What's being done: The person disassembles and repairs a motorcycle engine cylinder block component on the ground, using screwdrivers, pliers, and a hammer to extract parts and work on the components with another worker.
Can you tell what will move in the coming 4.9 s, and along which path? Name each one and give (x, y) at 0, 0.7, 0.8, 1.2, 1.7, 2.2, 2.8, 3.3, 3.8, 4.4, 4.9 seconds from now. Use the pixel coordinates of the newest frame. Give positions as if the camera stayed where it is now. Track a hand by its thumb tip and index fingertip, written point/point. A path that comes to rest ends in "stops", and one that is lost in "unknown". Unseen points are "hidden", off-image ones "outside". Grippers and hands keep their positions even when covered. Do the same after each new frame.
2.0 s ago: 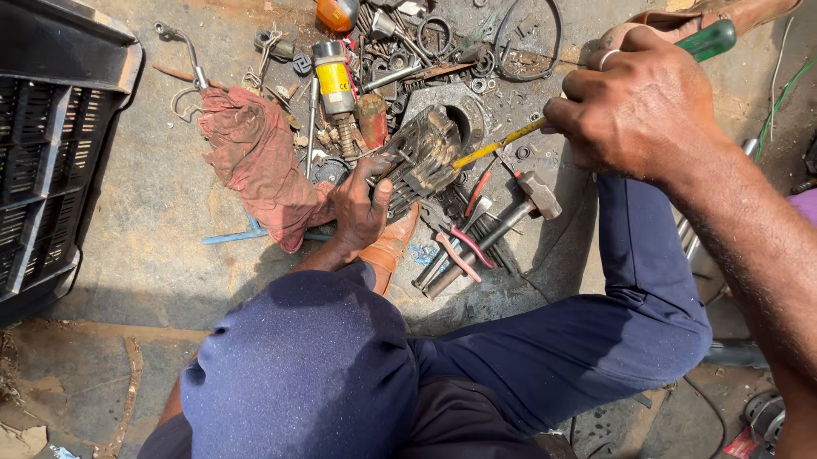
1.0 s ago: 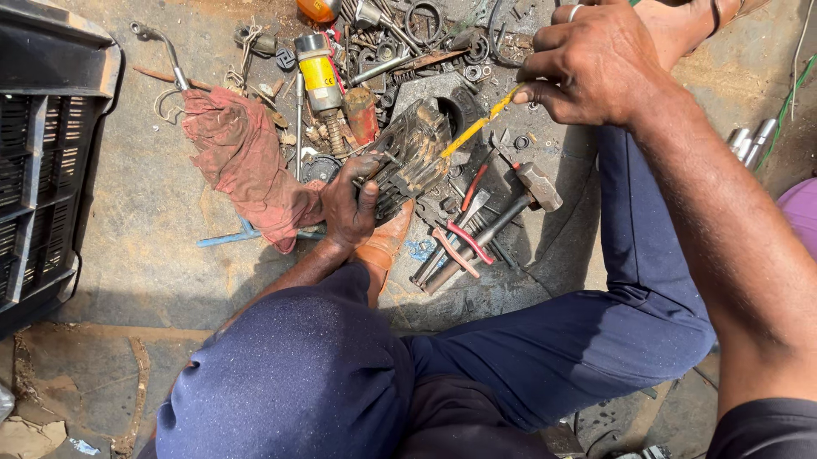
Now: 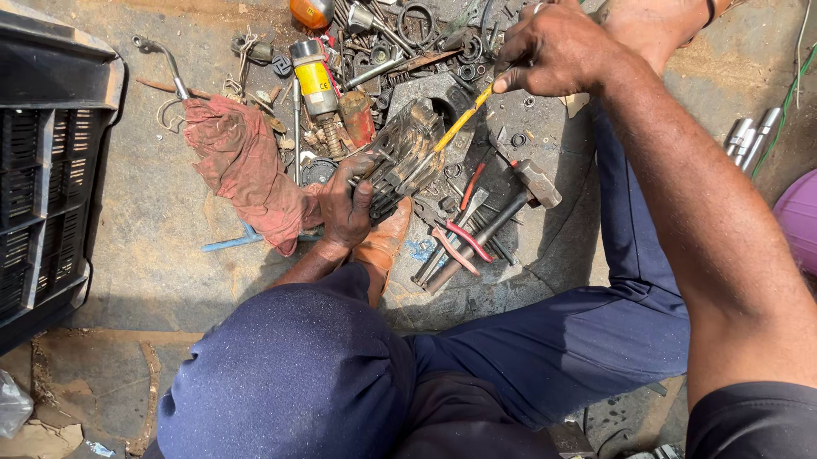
long screwdriver with green handle and yellow shaft: (477, 102) (512, 158) (508, 161) (470, 155) (492, 113) (490, 98) (473, 163) (495, 97) (446, 171) (496, 101) (496, 96)
left hand: (370, 181)/(369, 163) (372, 176)/(369, 158) (374, 174)/(370, 155) (383, 170)/(378, 151) (383, 173)/(380, 154) (379, 178)/(379, 156) stops
right hand: (501, 94)/(503, 74) (557, 162)/(561, 143) (556, 170)/(558, 146) (498, 151)/(541, 165) (543, 97)/(544, 89) (549, 78)/(548, 69) (530, 124)/(539, 118) (534, 78)/(526, 65) (492, 171)/(525, 167) (521, 93)/(525, 70) (515, 89)/(519, 64)

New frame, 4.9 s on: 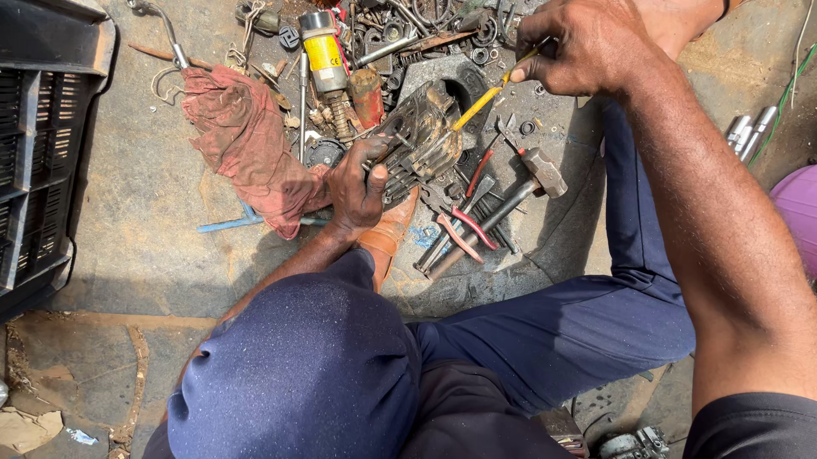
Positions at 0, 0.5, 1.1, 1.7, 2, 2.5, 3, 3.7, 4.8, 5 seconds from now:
long screwdriver with green handle and yellow shaft: (503, 83) (492, 126) (497, 98) (488, 122) (478, 170) (529, 183) (527, 183) (533, 115) (533, 150) (531, 152)
finned metal engine cylinder head: (416, 136) (417, 135) (421, 134) (421, 133) (424, 133) (426, 130) (425, 128) (432, 131) (413, 146) (413, 146)
left hand: (381, 168)/(382, 144) (417, 183)/(410, 154) (433, 196)/(417, 163) (432, 191)/(416, 167) (432, 189)/(408, 158) (433, 184)/(416, 146) (426, 178)/(416, 155) (423, 173)/(424, 161) (351, 94)/(348, 80) (350, 48)/outside
right hand: (522, 76)/(528, 50) (540, 122)/(557, 104) (523, 85)/(541, 68) (515, 108)/(540, 92) (511, 172)/(532, 181) (575, 210)/(569, 181) (578, 213)/(573, 182) (560, 107)/(578, 90) (539, 155)/(593, 147) (531, 156)/(586, 154)

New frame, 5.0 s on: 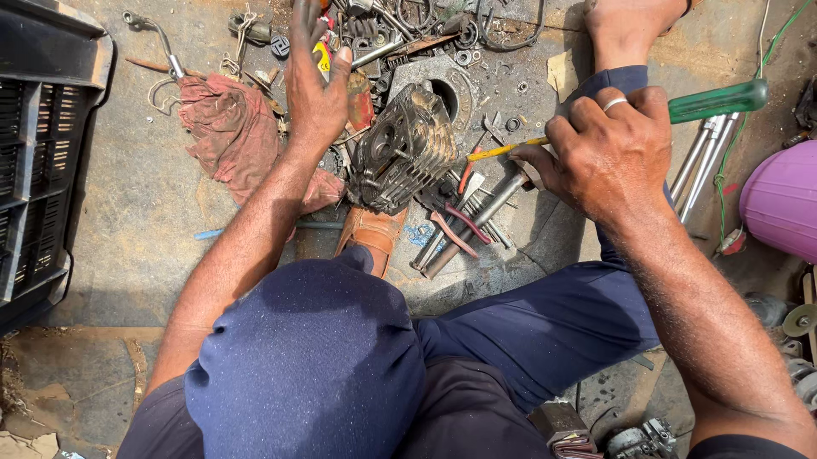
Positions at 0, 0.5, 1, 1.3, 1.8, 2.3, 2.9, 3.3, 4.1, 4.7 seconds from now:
long screwdriver with green handle and yellow shaft: (518, 147) (513, 147) (568, 133) (523, 179) (508, 190) (522, 172) (497, 179) (479, 167) (485, 156) (470, 148)
finned metal engine cylinder head: (403, 148) (403, 148) (417, 123) (424, 95) (428, 95) (403, 91) (382, 112) (376, 115) (383, 84) (349, 68)
left hand: (340, 57)/(307, 8) (376, 224)/(366, 167) (412, 182)/(388, 114) (423, 153)/(396, 77) (423, 156)/(396, 77) (402, 153)/(377, 84) (343, 125)/(346, 108) (327, 118)/(344, 110) (347, 32)/(363, 50) (301, 32)/(311, 39)
right hand: (519, 151)/(572, 145) (523, 153)/(571, 146) (602, 147)/(626, 137) (553, 205)/(543, 173) (552, 230)/(534, 194) (537, 218)/(537, 184) (508, 214)/(506, 189) (488, 198)/(488, 175) (490, 189)/(493, 165) (477, 183)/(480, 157)

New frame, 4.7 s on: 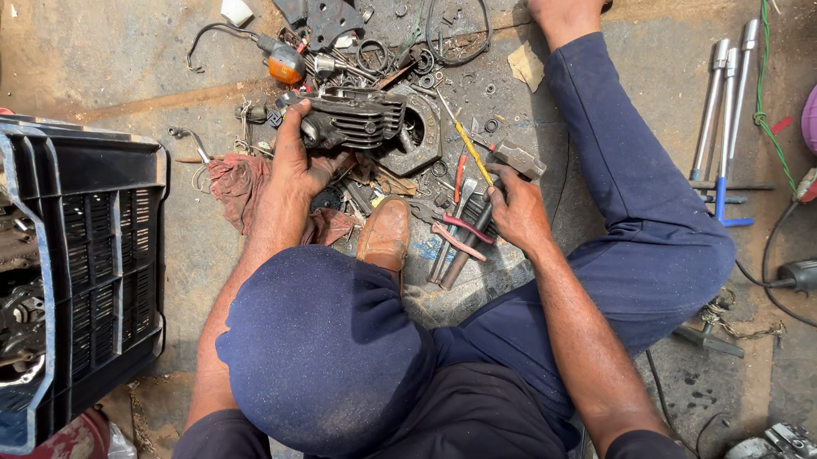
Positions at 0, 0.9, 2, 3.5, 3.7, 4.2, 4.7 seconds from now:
long screwdriver with green handle and yellow shaft: (477, 159) (455, 163) (481, 144) (517, 174) (508, 173) (497, 178) (491, 177)
finned metal engine cylinder head: (350, 121) (339, 116) (368, 135) (414, 132) (415, 136) (410, 136) (408, 134)
left hand: (305, 105)/(319, 108) (322, 144)/(294, 87) (359, 168)/(340, 118) (399, 93)/(390, 105) (398, 95)/(388, 107) (391, 97)/(382, 107) (386, 85)/(379, 95)
right hand: (492, 191)/(490, 165) (472, 195)/(470, 170) (496, 178)/(494, 155) (575, 214)/(535, 178) (577, 220)/(529, 171) (538, 210)/(512, 177) (502, 188)/(508, 189)

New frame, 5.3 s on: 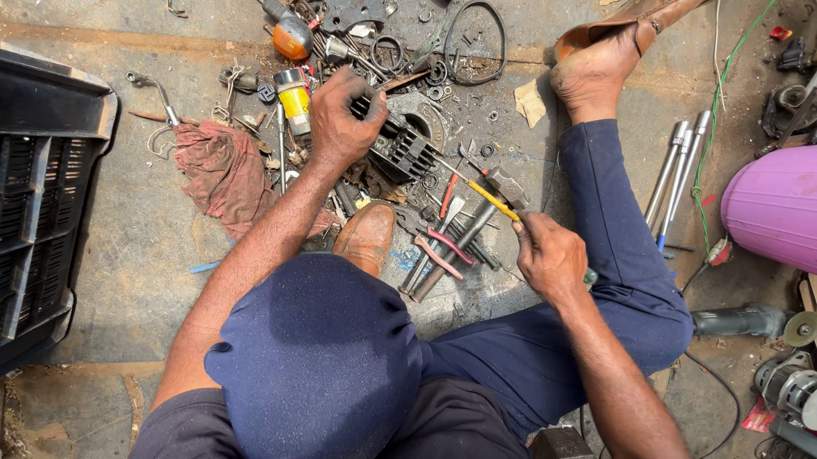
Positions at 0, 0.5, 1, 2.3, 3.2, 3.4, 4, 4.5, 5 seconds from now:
long screwdriver with green handle and yellow shaft: (500, 205) (492, 198) (482, 191) (483, 183) (490, 203) (482, 201) (487, 211) (490, 213) (485, 204)
right hand: (516, 225)/(519, 219) (511, 221)/(518, 215) (492, 209)/(495, 212) (493, 195)/(497, 194) (507, 222)/(519, 215) (499, 218)/(511, 219) (498, 224)/(503, 225) (509, 234)/(522, 234) (501, 222)/(516, 227)

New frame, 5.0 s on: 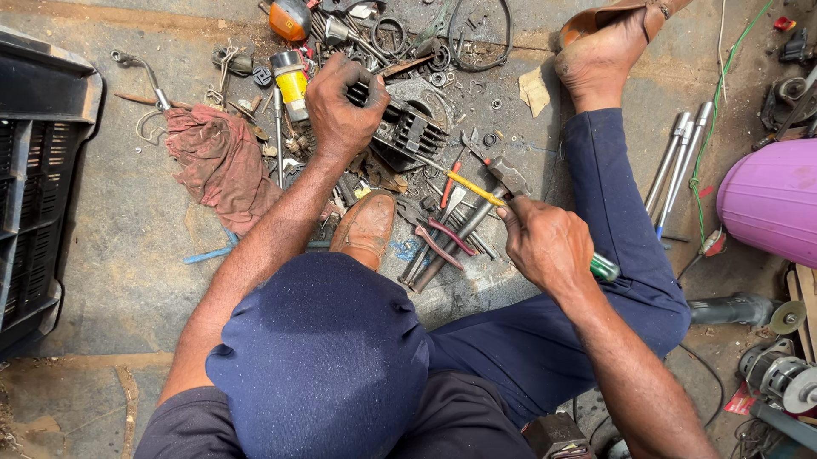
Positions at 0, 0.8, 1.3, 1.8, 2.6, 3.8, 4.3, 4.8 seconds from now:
long screwdriver with green handle and yellow shaft: (485, 194) (469, 177) (458, 95) (508, 87) (459, 117) (449, 124) stops
finned metal engine cylinder head: (401, 128) (398, 130) (399, 128) (408, 127) (407, 125) (402, 130) (400, 129) (379, 125)
left hand: (379, 82)/(370, 89) (378, 82)/(366, 90) (378, 84)/(369, 89) (393, 80)/(378, 85) (395, 80)/(382, 89) (389, 130)/(372, 125) (371, 120)/(368, 119) (343, 74)/(337, 39)
right hand: (501, 212)/(516, 217) (460, 190)/(471, 193) (424, 136)/(443, 113) (460, 120)/(475, 100) (449, 118)/(457, 112) (412, 169)/(452, 136) (404, 167)/(444, 134) (402, 169)/(444, 135)

